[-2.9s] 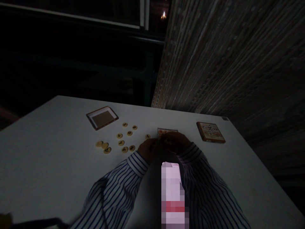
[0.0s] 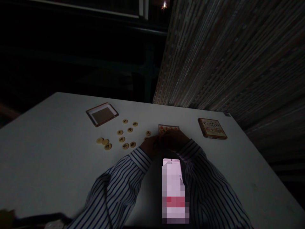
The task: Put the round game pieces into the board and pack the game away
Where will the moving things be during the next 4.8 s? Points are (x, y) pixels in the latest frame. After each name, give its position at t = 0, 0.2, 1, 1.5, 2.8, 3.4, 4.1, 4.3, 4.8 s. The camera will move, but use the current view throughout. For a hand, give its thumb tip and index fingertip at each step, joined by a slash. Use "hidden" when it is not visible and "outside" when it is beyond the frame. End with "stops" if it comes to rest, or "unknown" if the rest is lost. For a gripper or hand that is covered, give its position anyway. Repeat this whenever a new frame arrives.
round yellow chess piece: (120, 132) (120, 132) (120, 132) (120, 132) (121, 131) (120, 128) (141, 134) (144, 133) (152, 129)
left hand: (162, 143)/(164, 138) (161, 143)/(165, 137) (157, 143)/(156, 134) (148, 137)/(149, 134) (120, 134)/(122, 128) (122, 130)/(122, 123) (144, 137)/(143, 130) (148, 137)/(146, 130) (156, 133)/(153, 126)
right hand: (162, 140)/(164, 141) (163, 140)/(164, 140) (170, 133)/(170, 133) (167, 133)/(168, 134) (135, 134)/(133, 132) (142, 134)/(139, 131) (154, 133)/(151, 129) (157, 133)/(154, 129) (163, 131)/(160, 127)

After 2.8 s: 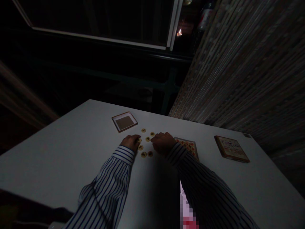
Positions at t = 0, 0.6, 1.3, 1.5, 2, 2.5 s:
round yellow chess piece: (139, 139) (142, 137) (161, 145) (164, 145) (172, 141) (172, 146)
left hand: (138, 142)/(141, 137) (143, 139)/(143, 133) (163, 148)/(163, 142) (167, 149)/(166, 142) (176, 146)/(172, 139) (173, 145)/(172, 142)
right hand: (154, 144)/(152, 142) (161, 145)/(158, 142) (172, 146)/(169, 141) (175, 146)/(172, 141) (182, 145)/(178, 141) (182, 146)/(178, 141)

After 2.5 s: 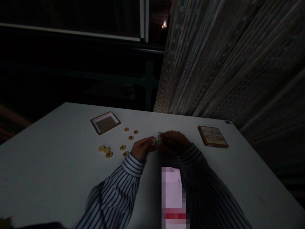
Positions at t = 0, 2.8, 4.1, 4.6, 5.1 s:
left hand: (154, 140)/(154, 138) (156, 146)/(156, 144) (156, 147)/(157, 145) (159, 153)/(159, 145) (159, 155)/(162, 146)
right hand: (163, 140)/(160, 135) (162, 148)/(164, 146) (164, 144)/(165, 143) (180, 149)/(177, 141) (181, 156)/(179, 145)

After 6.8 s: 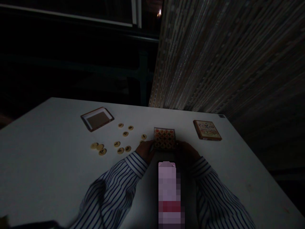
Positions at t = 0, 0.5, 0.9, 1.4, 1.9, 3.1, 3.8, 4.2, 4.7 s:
round yellow chess piece: (144, 137) (144, 137) (144, 137) (144, 137) (144, 137) (145, 135) (153, 127) (162, 129) (161, 129)
left hand: (154, 150)/(156, 141) (154, 151)/(157, 141) (154, 150)/(157, 141) (154, 151)/(157, 141) (138, 134)/(138, 131) (144, 137)/(144, 137) (154, 130)/(156, 126) (162, 134)/(163, 127) (161, 130)/(161, 129)
right hand: (175, 150)/(172, 141) (176, 150)/(172, 142) (176, 150)/(172, 142) (175, 150)/(171, 141) (179, 146)/(178, 139) (169, 132)/(166, 129) (168, 132)/(166, 129) (165, 132)/(164, 130) (164, 132)/(161, 130)

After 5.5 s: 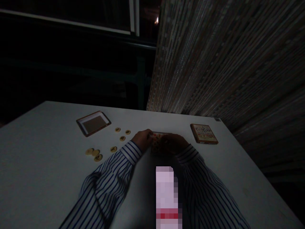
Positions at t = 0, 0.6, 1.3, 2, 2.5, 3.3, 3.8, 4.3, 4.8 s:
left hand: (152, 137)/(153, 134) (154, 141)/(154, 136) (154, 143)/(156, 141) (154, 143)/(155, 142) (153, 143)/(156, 142) (154, 141)/(155, 140) (145, 136)/(145, 135) (127, 140)/(128, 138) (106, 141)/(108, 140)
right hand: (161, 143)/(163, 142) (161, 144)/(162, 144) (162, 145)/(162, 144) (161, 145)/(161, 144) (161, 145)/(160, 144) (161, 144)/(162, 144) (165, 139)/(164, 138) (168, 136)/(164, 132) (165, 135)/(161, 130)

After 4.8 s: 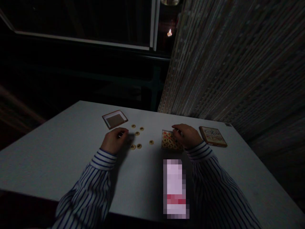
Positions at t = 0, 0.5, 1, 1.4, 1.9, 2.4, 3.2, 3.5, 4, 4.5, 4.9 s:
left hand: (128, 132)/(128, 132) (123, 134)/(123, 133) (130, 142)/(131, 139) (129, 143)/(132, 139) (131, 143)/(132, 140) (130, 142)/(132, 139) (131, 140)/(130, 135) stops
right hand: (175, 131)/(172, 127) (166, 129)/(164, 127) (153, 134)/(151, 131) (145, 144)/(145, 142) (140, 147)/(140, 144) (141, 148)/(140, 145) (143, 147)/(142, 143) (144, 146)/(143, 143) (144, 149)/(143, 146) (143, 152)/(141, 147) (147, 148)/(146, 143)

